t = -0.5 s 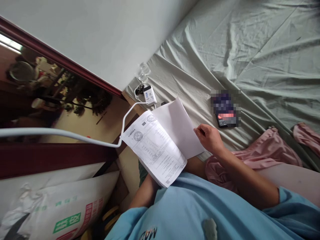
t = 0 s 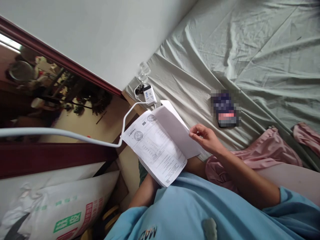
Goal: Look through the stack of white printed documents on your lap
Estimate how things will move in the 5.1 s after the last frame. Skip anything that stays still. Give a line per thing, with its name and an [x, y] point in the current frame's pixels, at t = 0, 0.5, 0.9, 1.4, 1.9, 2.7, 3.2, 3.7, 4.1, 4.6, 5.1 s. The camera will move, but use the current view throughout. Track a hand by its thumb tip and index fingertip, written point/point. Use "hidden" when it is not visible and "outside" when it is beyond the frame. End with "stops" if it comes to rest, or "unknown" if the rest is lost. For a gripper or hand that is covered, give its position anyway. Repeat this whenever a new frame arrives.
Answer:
stack of white printed documents: [164, 142] [172, 143] [172, 140] [183, 144] [182, 143] [183, 153] [189, 149] [185, 150] [182, 142] [182, 142] [183, 153]
right hand: [190, 133]/[192, 137] [202, 124]/[202, 125] [196, 124]/[199, 116] [192, 130]/[194, 138] [193, 129]/[196, 136] [197, 129]/[195, 126] [210, 117]/[207, 105] [210, 116]/[205, 117] [206, 116]/[201, 121] [198, 122]/[199, 130] [194, 130]/[198, 138]

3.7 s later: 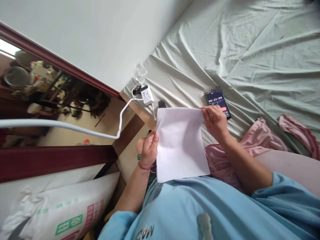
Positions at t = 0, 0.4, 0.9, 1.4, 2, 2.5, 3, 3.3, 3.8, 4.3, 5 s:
stack of white printed documents: [181, 143] [178, 136] [179, 137] [180, 148] [186, 139] [190, 137] [189, 136] [188, 134] [183, 131] [181, 129] [182, 126]
right hand: [203, 111]/[199, 112] [199, 111]/[196, 116] [193, 117]/[194, 125] [190, 126]/[194, 133] [195, 121]/[196, 127] [199, 120]/[201, 126] [198, 120]/[202, 126] [198, 118]/[202, 125] [200, 114]/[202, 121] [196, 119]/[198, 122] [197, 120]/[198, 124]

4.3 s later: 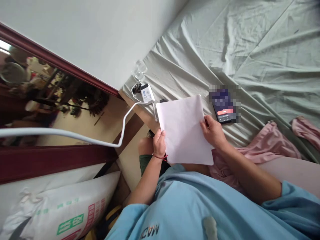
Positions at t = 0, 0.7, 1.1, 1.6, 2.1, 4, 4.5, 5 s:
right hand: [201, 121]/[203, 124] [201, 122]/[202, 126] [201, 122]/[201, 126] [201, 123]/[200, 116] [200, 125]/[197, 120] [201, 125]/[202, 121] stops

